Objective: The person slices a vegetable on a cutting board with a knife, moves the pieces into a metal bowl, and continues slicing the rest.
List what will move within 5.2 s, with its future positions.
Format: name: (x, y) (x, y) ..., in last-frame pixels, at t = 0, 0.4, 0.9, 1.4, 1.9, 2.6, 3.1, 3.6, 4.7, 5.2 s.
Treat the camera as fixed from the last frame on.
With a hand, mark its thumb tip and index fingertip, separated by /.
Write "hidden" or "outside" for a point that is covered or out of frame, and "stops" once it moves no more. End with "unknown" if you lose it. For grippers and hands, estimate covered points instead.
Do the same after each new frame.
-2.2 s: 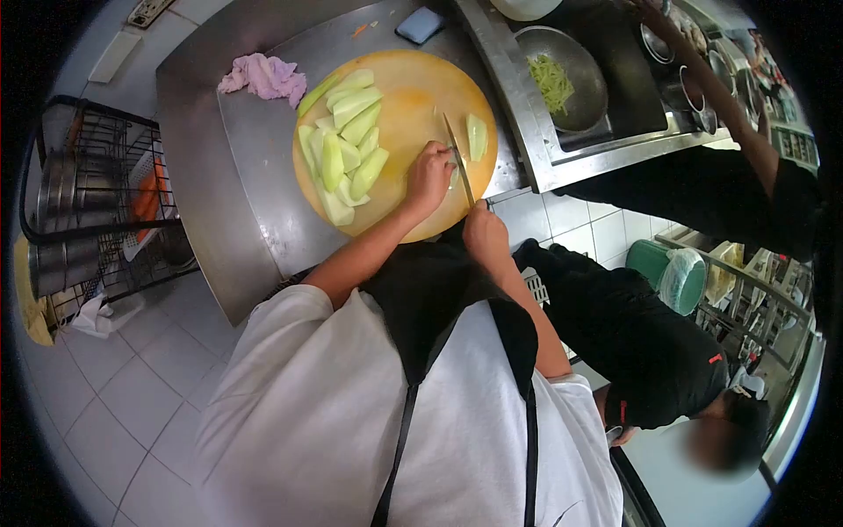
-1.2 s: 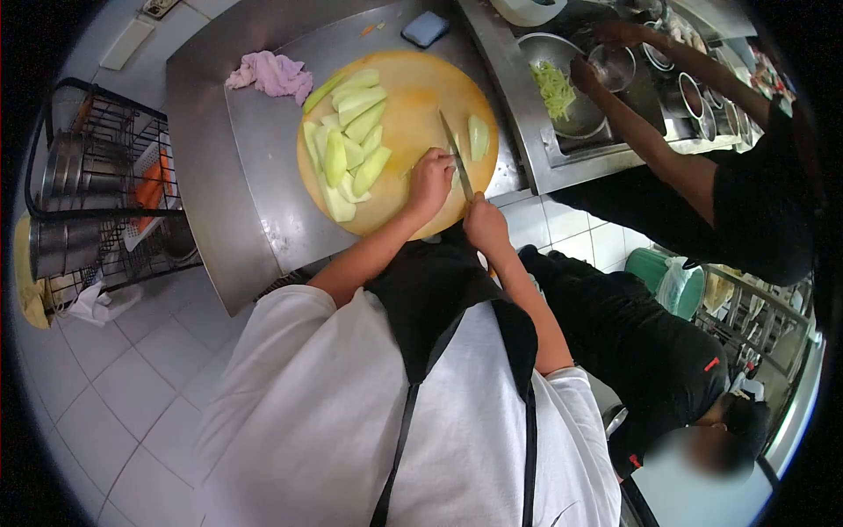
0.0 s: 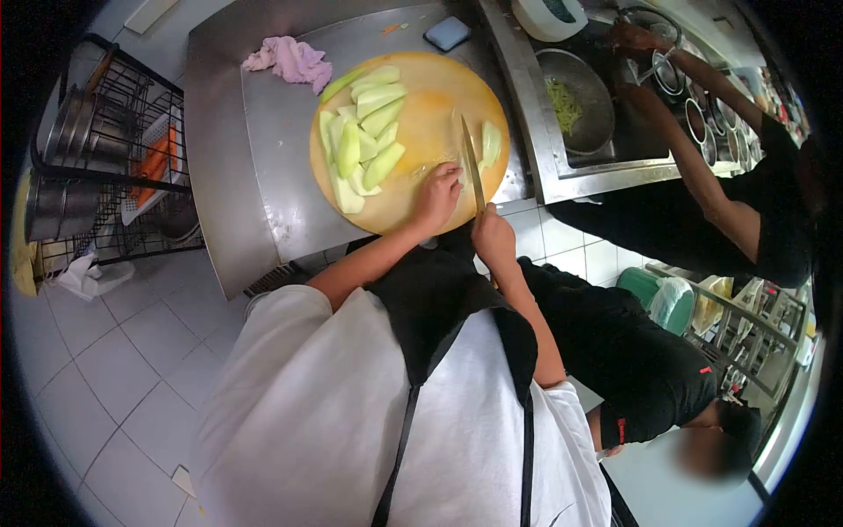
yellow-handled kitchen knife: (474, 174) (470, 187) (470, 185) (466, 187) (493, 156) (500, 187) (482, 170) (471, 181) stops
flat pale green vegetable slab: (491, 142) (491, 142) (491, 142) (491, 142) (491, 142) (485, 115) (452, 148) (453, 167) (453, 176) (453, 178)
left hand: (458, 185)/(460, 170) (459, 186)/(462, 176) (458, 184)/(456, 176) (458, 183)/(456, 179) (475, 149)/(477, 137) (472, 118)/(474, 107) (445, 155)/(438, 143) (452, 180)/(446, 164) (454, 181)/(453, 171) (454, 182)/(452, 172)
right hand: (479, 217)/(486, 218) (475, 225)/(482, 227) (477, 224)/(484, 227) (470, 225)/(477, 228) (491, 197)/(498, 201) (492, 226)/(497, 229) (493, 203)/(500, 204) (476, 221)/(483, 223) (478, 233)/(484, 235) (479, 220)/(486, 220)

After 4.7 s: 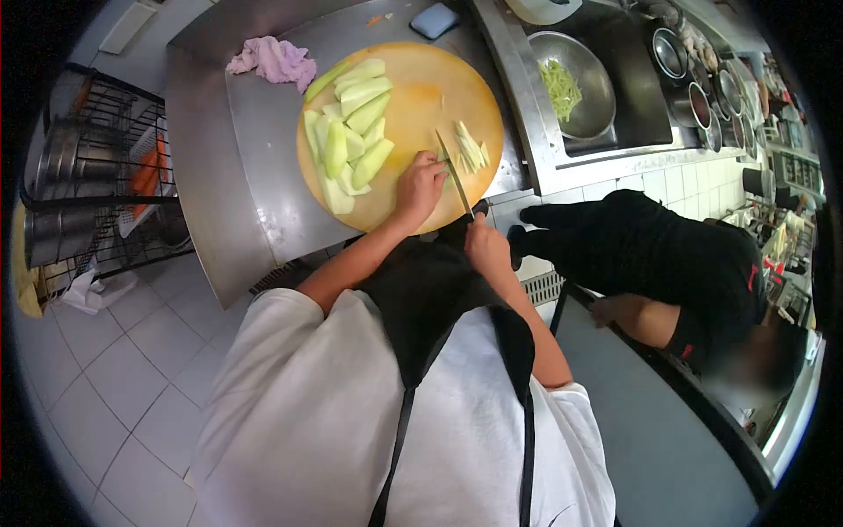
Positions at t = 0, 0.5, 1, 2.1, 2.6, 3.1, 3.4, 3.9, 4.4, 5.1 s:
yellow-handled kitchen knife: (458, 187) (460, 181) (460, 184) (460, 185) (469, 155) (459, 186) (452, 174) (457, 183) (460, 173) (449, 173)
right hand: (471, 228)/(478, 230) (472, 215)/(479, 215) (476, 228)/(482, 231) (473, 228)/(481, 231) (479, 200)/(483, 197) (471, 228)/(479, 229) (462, 213)/(469, 212) (471, 225)/(478, 226) (475, 208)/(482, 209) (468, 214)/(472, 213)

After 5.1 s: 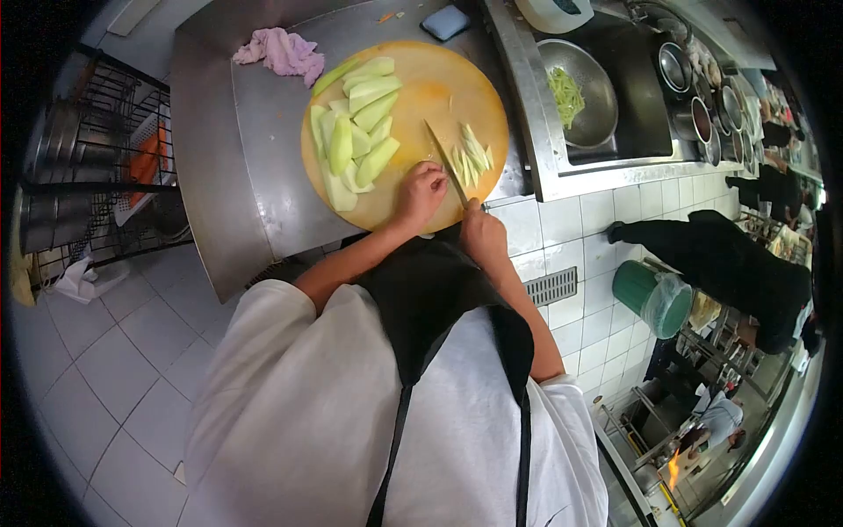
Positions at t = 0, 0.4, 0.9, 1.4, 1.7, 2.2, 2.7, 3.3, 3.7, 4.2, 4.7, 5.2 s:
yellow-handled kitchen knife: (453, 175) (454, 188) (452, 177) (474, 186) (478, 191) (560, 172) (650, 234) (534, 159) (503, 179) (477, 185) (512, 160) (632, 152)
bunch of pale green vegetable strips: (470, 155) (470, 155) (470, 155) (478, 153) (487, 155) (495, 155) (501, 156) (475, 153) (469, 156) (462, 141) (486, 112) (565, 98)
left hand: (443, 182)/(443, 175) (441, 182)/(439, 178) (443, 184)/(443, 176) (417, 130)/(418, 119) (472, 191)/(494, 180) (537, 160)/(568, 156) (603, 81)/(622, 68) (465, 157)/(446, 136) (478, 158)/(460, 134) (478, 148)/(459, 128) (521, 106)/(503, 79) (582, 60)/(577, 54)
right hand: (470, 216)/(475, 216) (468, 228)/(476, 231) (472, 218)/(477, 216) (489, 223)/(501, 223) (493, 219)/(507, 213) (568, 209)/(585, 204) (632, 269)/(643, 277) (532, 204)/(536, 201) (510, 220)/(512, 218) (483, 206)/(478, 208) (513, 177)/(509, 182) (632, 152)/(625, 152)

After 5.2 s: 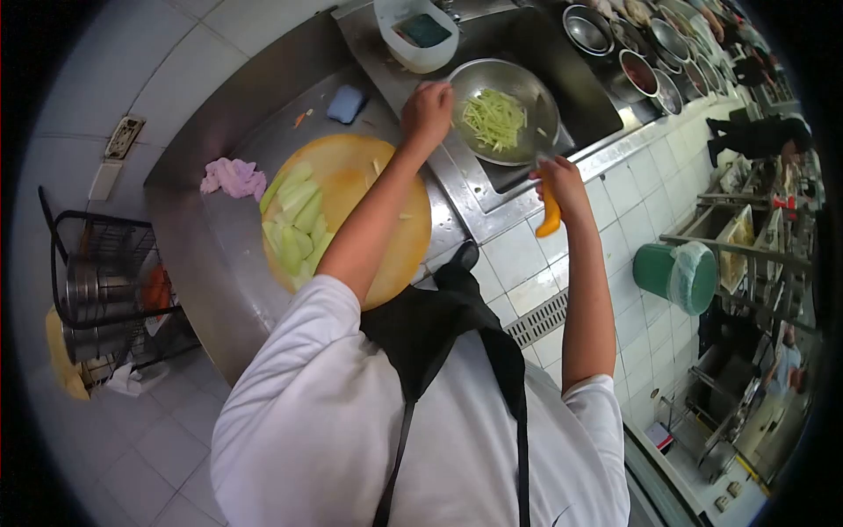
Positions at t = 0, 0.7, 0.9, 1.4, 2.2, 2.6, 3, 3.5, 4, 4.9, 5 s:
yellow-handled kitchen knife: (544, 158) (438, 237) (430, 233) (422, 235) (562, 191) (563, 215) (465, 202) (442, 225) (422, 244) (409, 245) (410, 248)
thick pale green vegetable wedge: hidden hidden hidden hidden hidden hidden (285, 210) (358, 193) (397, 202) (397, 211) (397, 210)
left hand: (450, 90)/(447, 86) (384, 204)/(381, 191) (400, 224)/(389, 200) (403, 209)/(394, 188) (505, 126)/(540, 108) (451, 143)/(456, 123) (301, 215)/(288, 198) (353, 209)/(342, 203) (400, 215)/(390, 209) (394, 203)/(386, 199) (395, 203)/(386, 199)
right hand: (542, 159)/(539, 161) (448, 258)/(447, 252) (440, 263)/(437, 257) (432, 260)/(431, 251) (570, 208)/(562, 208) (565, 244)/(561, 243) (480, 229)/(475, 223) (459, 264)/(463, 255) (433, 278)/(440, 273) (418, 290)/(425, 289) (418, 292)/(424, 290)

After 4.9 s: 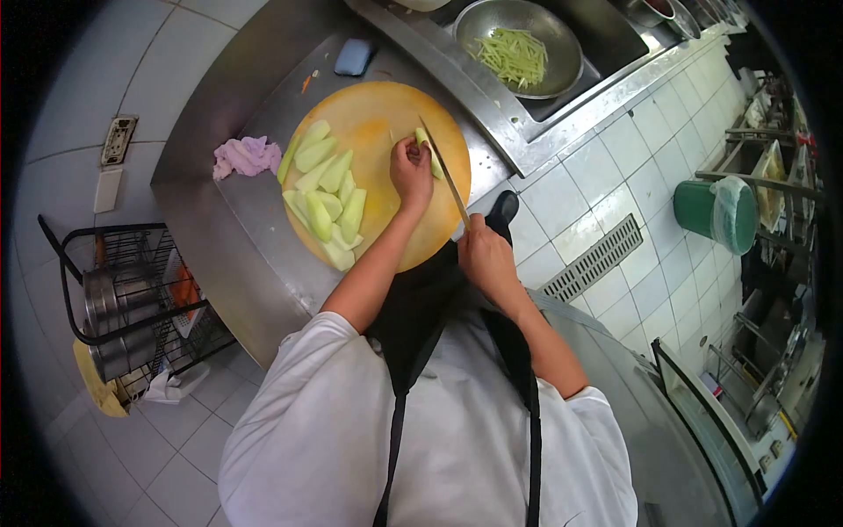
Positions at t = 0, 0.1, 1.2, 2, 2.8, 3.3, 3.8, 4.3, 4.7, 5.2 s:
yellow-handled kitchen knife: (450, 184) (451, 187) (427, 145) (467, 224) (459, 183) (463, 187) (464, 184) (453, 191) (447, 192) (450, 185)
left hand: (426, 145)/(415, 143) (426, 144)/(415, 142) (424, 145)/(413, 142) (421, 143)/(415, 142) (428, 150)/(414, 141) (435, 153)/(411, 140) (435, 156)/(415, 146) (433, 149)/(418, 143) (421, 151)/(425, 158) (425, 149)/(415, 135)
right hand: (467, 235)/(475, 232) (467, 237)/(474, 234) (440, 192)/(447, 189) (497, 275)/(506, 270) (468, 225)/(476, 223) (473, 232)/(481, 233) (476, 228)/(484, 227) (466, 227)/(472, 226) (468, 235)/(475, 233) (467, 227)/(475, 227)

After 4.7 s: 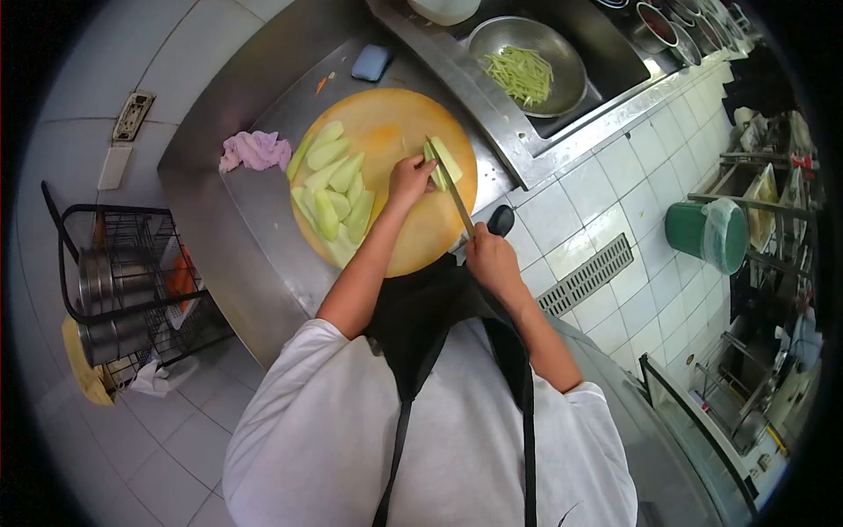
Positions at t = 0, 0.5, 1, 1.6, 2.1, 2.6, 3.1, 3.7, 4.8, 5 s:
yellow-handled kitchen knife: (456, 199) (459, 192) (450, 173) (450, 173) (455, 190) (456, 186) (443, 170) (436, 160) stops
left hand: (432, 158)/(434, 165) (436, 157)/(427, 142) (437, 159)/(427, 141) (435, 161)/(428, 142) (434, 160)/(429, 157) stops
right hand: (473, 241)/(479, 239) (473, 233)/(481, 234) (460, 218)/(468, 218) (460, 217)/(467, 218) (468, 233)/(477, 233) (471, 229)/(479, 228) (462, 211)/(468, 211) (456, 202)/(460, 201) stops

